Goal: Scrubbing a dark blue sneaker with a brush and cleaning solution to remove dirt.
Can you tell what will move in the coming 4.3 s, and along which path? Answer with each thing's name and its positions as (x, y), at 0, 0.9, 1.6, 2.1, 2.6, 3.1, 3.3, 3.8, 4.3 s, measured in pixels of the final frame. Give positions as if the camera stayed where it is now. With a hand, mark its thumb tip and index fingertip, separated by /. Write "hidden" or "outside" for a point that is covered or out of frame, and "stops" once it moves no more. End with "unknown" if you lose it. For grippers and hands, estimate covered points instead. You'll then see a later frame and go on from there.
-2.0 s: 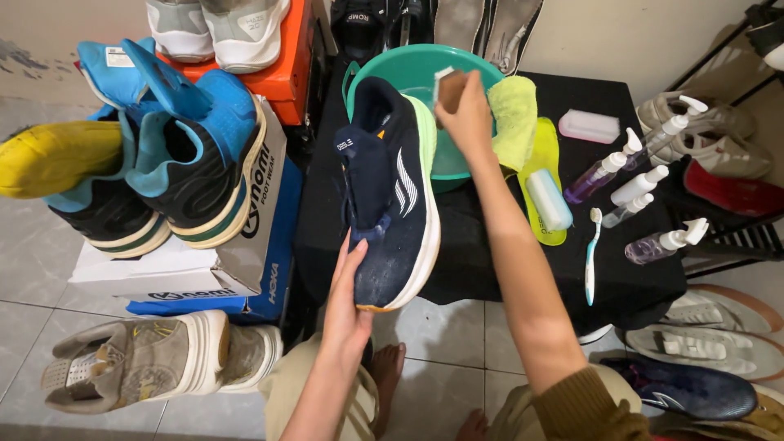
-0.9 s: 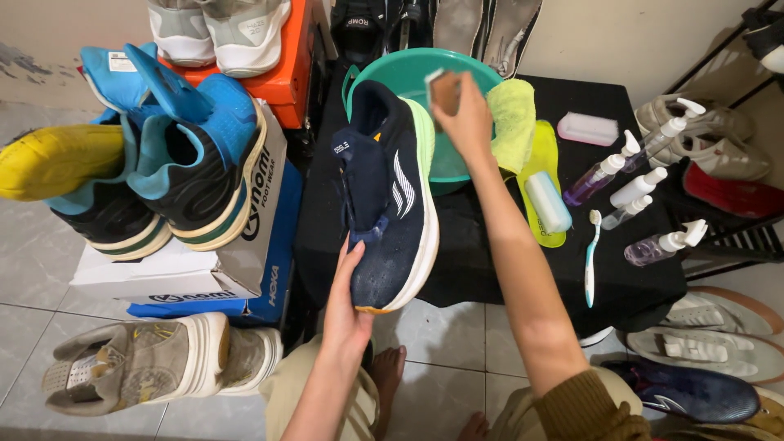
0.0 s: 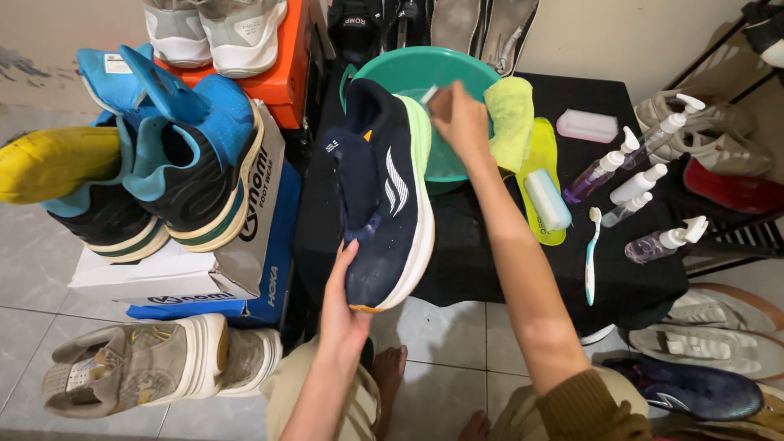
dark blue sneaker: (382, 196) (413, 201) (419, 202) (416, 206) (411, 201) (413, 206) (410, 204) (420, 203) (420, 202)
wooden scrub brush: (437, 103) (533, 130) (442, 282) (494, 107) (497, 84) (492, 113) (461, 210) (451, 266) (469, 226)
left hand: (353, 252)/(363, 230) (388, 259)/(381, 229) (393, 250)/(375, 226) (390, 260)/(383, 230) (384, 257)/(382, 229) (389, 259)/(383, 229) (390, 252)/(370, 226) (394, 251)/(374, 225) (397, 251)/(374, 224)
right hand: (436, 123)/(451, 94) (592, 129)/(539, 102) (424, 325)/(425, 271) (514, 100)/(506, 92) (512, 84)/(521, 66) (526, 107)/(503, 94) (439, 249)/(477, 164) (432, 309)/(437, 253) (440, 256)/(467, 208)

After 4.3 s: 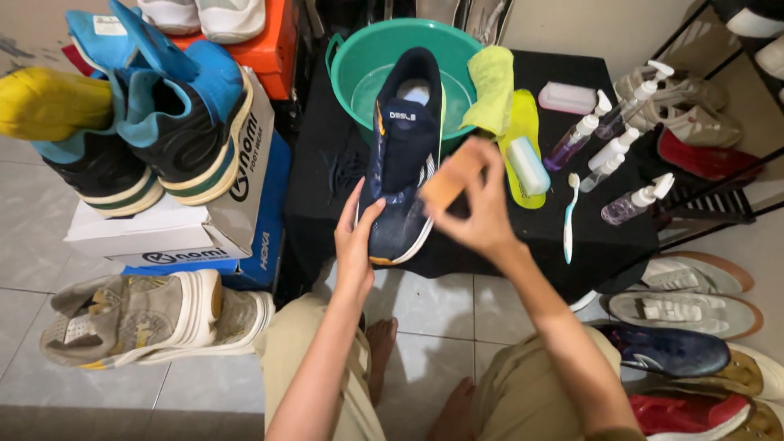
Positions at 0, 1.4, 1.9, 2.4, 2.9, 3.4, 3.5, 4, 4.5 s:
wooden scrub brush: (451, 176) (436, 195) (426, 214) (455, 180) (410, 234) (450, 178) (436, 199) (421, 210) (450, 180)
right hand: (424, 207)/(448, 159) (408, 225)/(435, 176) (408, 244)/(420, 209) (427, 212)/(444, 177) (391, 270)/(400, 222) (423, 206)/(447, 163) (416, 220)/(435, 175) (398, 239)/(417, 201) (424, 205)/(447, 168)

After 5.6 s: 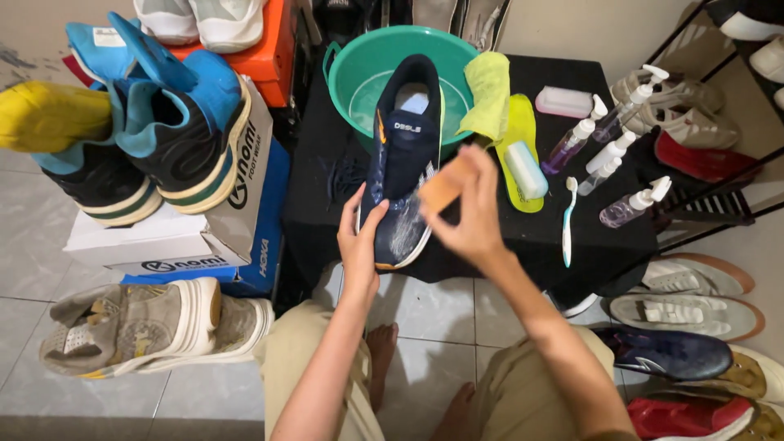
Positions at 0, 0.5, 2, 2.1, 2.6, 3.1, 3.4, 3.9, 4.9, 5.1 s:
dark blue sneaker: (403, 160) (404, 163) (406, 160) (409, 160) (408, 161) (419, 169) (430, 168) (430, 166) (437, 162) (440, 168)
wooden scrub brush: (446, 184) (415, 250) (419, 248) (447, 202) (438, 222) (415, 270) (437, 240) (458, 199) (444, 240) (467, 215)
left hand: (384, 202)/(365, 185) (381, 203)/(363, 188) (382, 201)/(367, 187) (387, 201)/(371, 186) (384, 201)/(369, 185) (380, 205)/(376, 192) (397, 209)/(384, 191) (410, 204)/(387, 186) (420, 205)/(397, 194) (427, 207)/(400, 196)
right hand: (419, 206)/(448, 163) (396, 281)/(405, 238) (399, 283)/(413, 240) (417, 228)/(445, 187) (411, 252)/(435, 209) (395, 307)/(399, 274) (411, 272)/(436, 220) (427, 225)/(457, 184) (425, 280)/(441, 220) (446, 242)/(479, 188)

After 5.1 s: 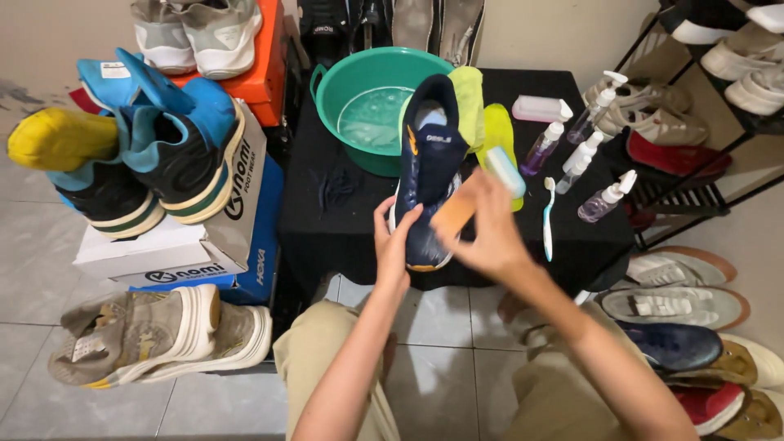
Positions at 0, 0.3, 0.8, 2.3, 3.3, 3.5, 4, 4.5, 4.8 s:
dark blue sneaker: (429, 169) (431, 170) (428, 163) (441, 167) (447, 171) (448, 174) (444, 166) (431, 171) (428, 170)
wooden scrub brush: (456, 209) (455, 200) (428, 237) (434, 224) (429, 245) (455, 196) (435, 227) (441, 242) (467, 201)
left hand: (419, 205)/(394, 198) (419, 206)/(393, 196) (415, 202)/(392, 195) (415, 212)/(397, 198) (421, 222)/(404, 200) (423, 221)/(404, 201) (415, 214)/(403, 200) (393, 208)/(393, 199) (382, 207)/(387, 195)
right hand: (438, 236)/(465, 184) (434, 228)/(461, 178) (406, 271)/(427, 220) (415, 262)/(429, 213) (419, 283)/(414, 235) (433, 221)/(442, 185) (421, 264)/(423, 221) (429, 288)/(430, 239) (438, 234)/(464, 188)

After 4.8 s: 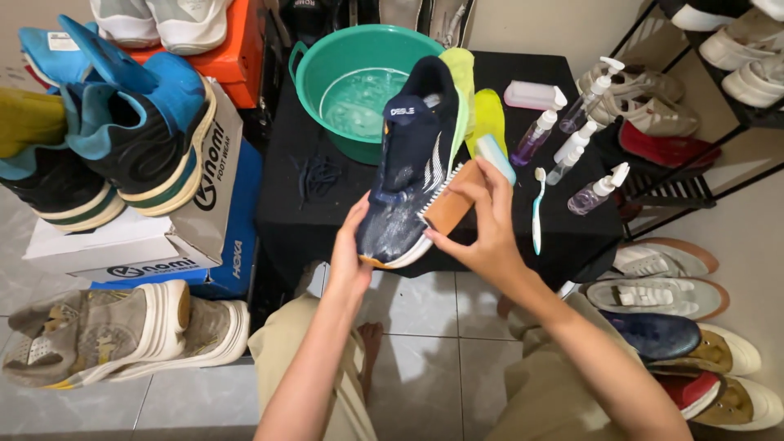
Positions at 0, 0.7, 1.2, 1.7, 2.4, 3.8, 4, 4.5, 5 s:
wooden scrub brush: (453, 198) (424, 217) (466, 164) (468, 158) (470, 153) (479, 142) (477, 134) (489, 140) (500, 201)
left hand: (363, 203)/(369, 189) (403, 231)/(347, 174) (386, 228)/(342, 178) (379, 215)/(333, 181) (377, 225)/(339, 187) stops
right hand: (423, 234)/(450, 185) (401, 259)/(425, 202) (434, 190)/(472, 150) (436, 179)/(475, 143) (428, 179)/(499, 132) (439, 170)/(504, 116) (429, 178)/(484, 120) (461, 158)/(539, 98) (531, 219)/(473, 188)

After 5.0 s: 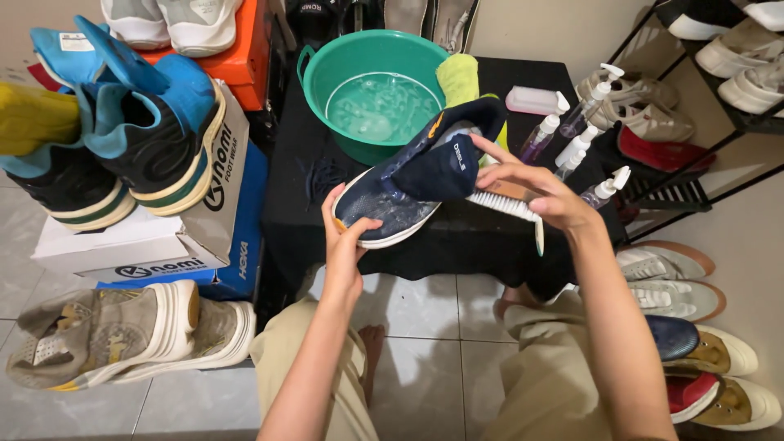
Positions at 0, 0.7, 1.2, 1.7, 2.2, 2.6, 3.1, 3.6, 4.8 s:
dark blue sneaker: (414, 174) (418, 177) (437, 159) (445, 159) (401, 129) (388, 142) (386, 144) (392, 148) (398, 204)
wooden scrub brush: (506, 198) (462, 205) (456, 199) (466, 210) (421, 182) (410, 188) (435, 151) (473, 153) (418, 211)
left hand: (380, 221)/(343, 184) (393, 219)/(352, 183) (405, 194)/(391, 158) (398, 182)/(404, 172) (361, 167)/(347, 137) (359, 169)/(381, 150) (326, 179)/(269, 171) (350, 185)/(304, 166) (367, 214)/(333, 201)
right hand: (536, 215)/(479, 186) (455, 217)/(456, 160) (445, 212)/(441, 165) (460, 241)/(445, 172) (424, 215)/(397, 151) (410, 208)/(384, 157) (453, 149)/(421, 112) (502, 158)/(474, 124) (393, 227)/(417, 190)

